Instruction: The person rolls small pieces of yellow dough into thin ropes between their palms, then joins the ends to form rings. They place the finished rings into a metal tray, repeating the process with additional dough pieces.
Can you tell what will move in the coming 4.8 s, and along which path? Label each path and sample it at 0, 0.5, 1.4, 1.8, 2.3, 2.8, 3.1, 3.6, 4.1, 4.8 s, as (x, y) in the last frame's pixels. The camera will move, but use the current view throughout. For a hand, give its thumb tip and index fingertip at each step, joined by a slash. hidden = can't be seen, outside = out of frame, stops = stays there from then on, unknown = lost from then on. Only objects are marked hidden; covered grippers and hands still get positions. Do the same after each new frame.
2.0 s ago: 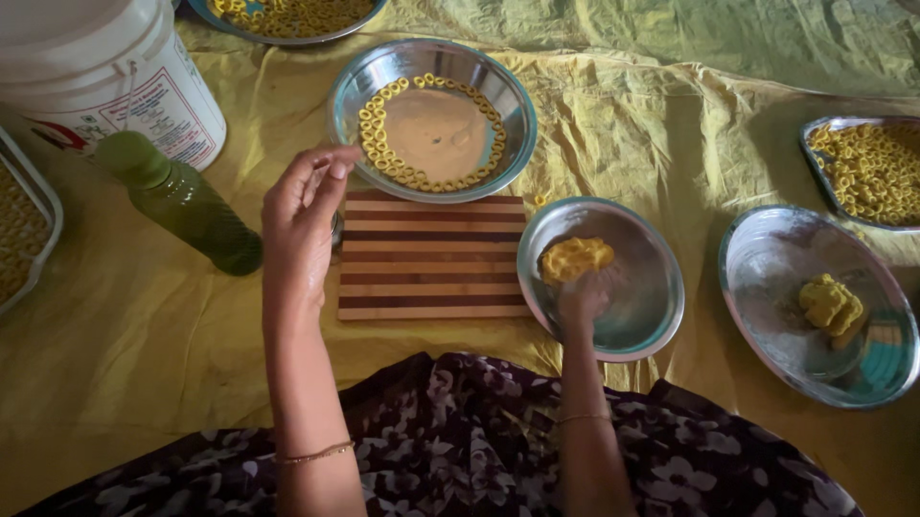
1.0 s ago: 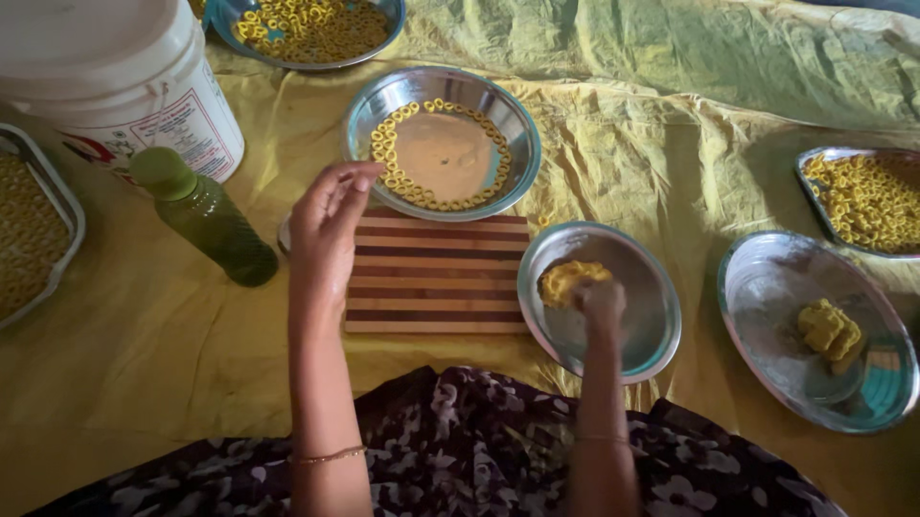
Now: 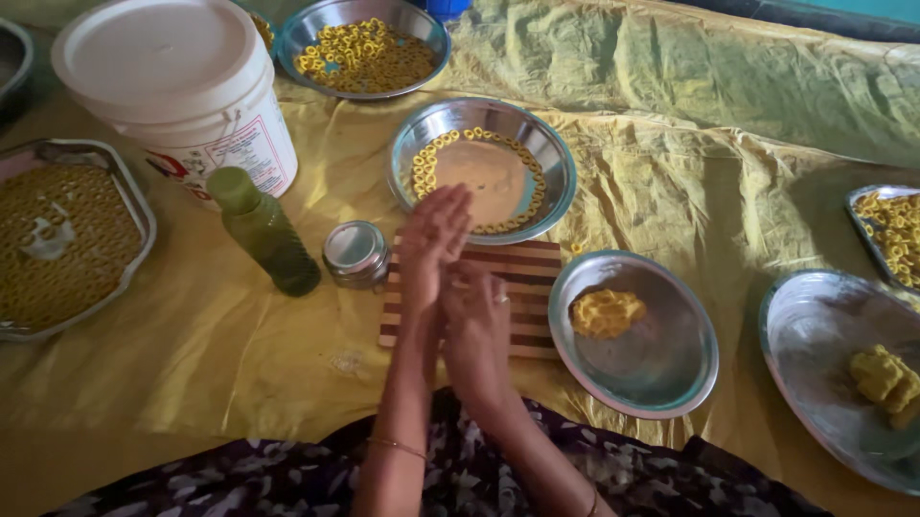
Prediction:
left hand: (442, 218)/(444, 189) (434, 215)/(468, 187) (566, 286)/(569, 229) (499, 248)/(533, 241) (496, 264)/(535, 240) (508, 276)/(543, 244) (489, 260)/(538, 263) (489, 260)/(535, 260) (490, 259)/(536, 255) (507, 281)/(518, 245)
right hand: (461, 302)/(449, 261) (504, 268)/(496, 241) (528, 300)/(553, 228) (544, 269)/(572, 214) (524, 285)/(548, 222) (517, 285)/(538, 225) (540, 242)/(577, 196) (542, 252)/(565, 200) (552, 252)/(573, 203) (491, 292)/(500, 230)

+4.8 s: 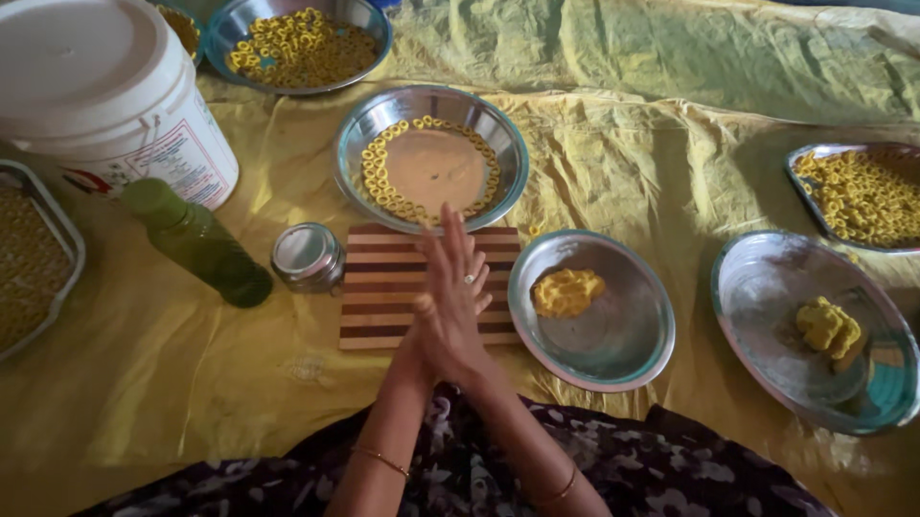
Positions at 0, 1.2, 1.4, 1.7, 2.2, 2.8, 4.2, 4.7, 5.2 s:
left hand: (451, 276)/(466, 239) (417, 252)/(473, 237) (430, 251)/(478, 235) (425, 246)/(480, 241) (434, 249)/(486, 246) (425, 242)/(504, 228) (436, 247)/(521, 230) (453, 250)/(500, 245) (442, 251)/(487, 229)
right hand: (432, 290)/(440, 225) (458, 243)/(476, 196) (453, 267)/(464, 210) (463, 246)/(478, 195) (472, 245)/(483, 196) (547, 228)/(548, 198) (572, 229)/(597, 200) (508, 243)/(537, 202) (463, 263)/(469, 226)

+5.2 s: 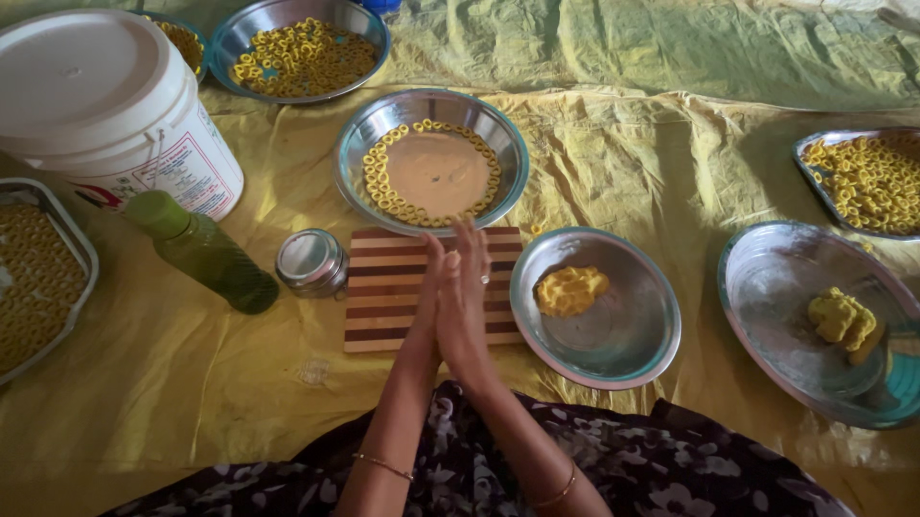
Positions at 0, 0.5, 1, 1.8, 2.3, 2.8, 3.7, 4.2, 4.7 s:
left hand: (433, 250)/(480, 226) (446, 246)/(522, 238) (439, 254)/(480, 232) (425, 247)/(497, 230) (462, 275)/(477, 241) (439, 255)/(513, 251) (454, 272)/(459, 241) (444, 248)/(523, 236) (455, 259)/(481, 237)
right hand: (454, 261)/(462, 224) (542, 225)/(573, 197) (451, 256)/(481, 214) (560, 227)/(588, 203) (444, 267)/(456, 224) (523, 227)/(552, 191) (421, 271)/(424, 234) (548, 222)/(577, 192) (447, 251)/(457, 216)

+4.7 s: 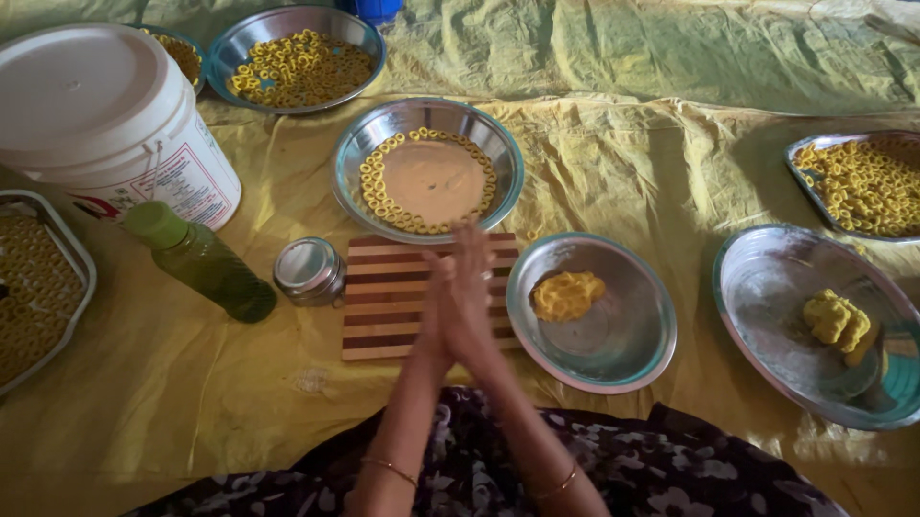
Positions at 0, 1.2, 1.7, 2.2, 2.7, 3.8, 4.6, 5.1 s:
small yellow dough piece (rope/ring): hidden (416, 268) (412, 265) (420, 265) (489, 256) stops
left hand: (451, 266)/(476, 244) (349, 239)/(409, 195) (356, 232)/(410, 190) (370, 231)/(420, 196) (455, 251)/(482, 255) (474, 261)/(477, 252) (484, 262)/(477, 255) (489, 265)/(478, 262)
right hand: (443, 258)/(452, 223) (458, 249)/(438, 249) (436, 276)/(442, 251) (446, 277)/(449, 266) (507, 241)/(509, 230) (496, 263)/(499, 252) stops

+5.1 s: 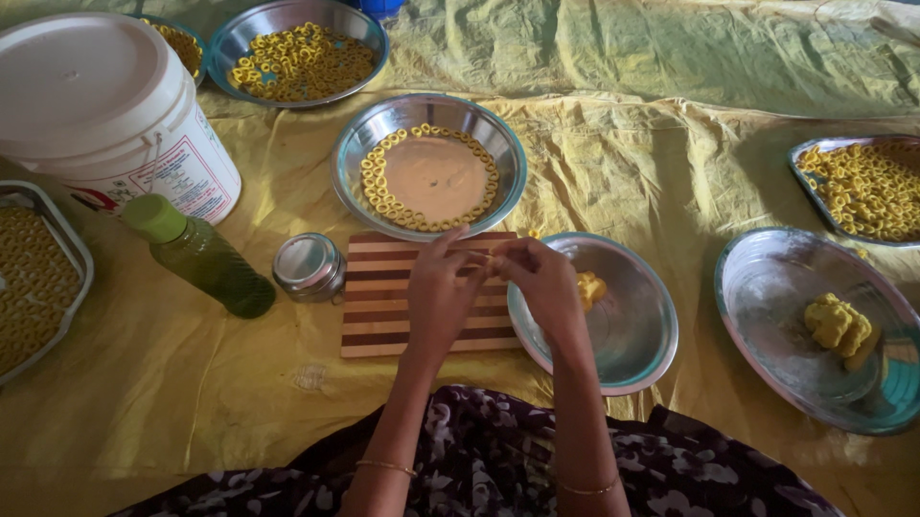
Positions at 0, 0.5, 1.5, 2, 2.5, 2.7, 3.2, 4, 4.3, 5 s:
small yellow dough piece (rope/ring): (489, 260) (483, 263) (459, 260) (450, 267) (401, 244) (403, 218) (430, 205) (429, 217) (430, 218) hidden
tiny yellow dough scrap: hidden (513, 245) (517, 245) (507, 248) (499, 263) (490, 262) (485, 265) stops
left hand: (493, 266)/(482, 263) (486, 265)/(479, 264) (449, 250)/(468, 244) (436, 248)/(458, 243) (396, 244)/(399, 242) (404, 217)/(398, 220) (421, 213)/(429, 206) (421, 217)/(429, 213) stops
right hand: (500, 262)/(498, 251) (514, 250)/(516, 238) (517, 248)/(518, 236) (508, 252)/(510, 238) (497, 264)/(498, 254) (489, 263)/(489, 255) (484, 265)/(485, 260) (482, 267)/(480, 260) stops

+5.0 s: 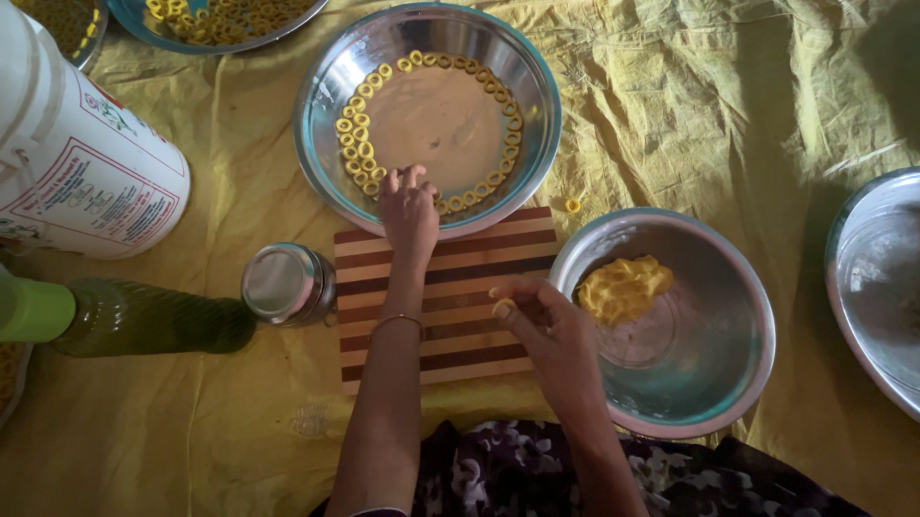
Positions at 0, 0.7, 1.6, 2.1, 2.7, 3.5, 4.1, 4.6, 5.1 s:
left hand: (430, 193)/(432, 195) (428, 195)/(431, 193) (427, 195)/(432, 195) (428, 194)/(429, 194) (425, 192)/(429, 189) (425, 194)/(432, 188) (425, 199)/(435, 190) (425, 198)/(429, 193) (429, 188)/(410, 160)
right hand: (502, 308)/(499, 295) (500, 309)/(496, 297) (497, 309)/(496, 297) (497, 310)/(495, 300) (496, 310)/(494, 300) (495, 310)/(493, 300) (495, 312)/(494, 300) (496, 312)/(494, 301) (593, 291)/(594, 271)

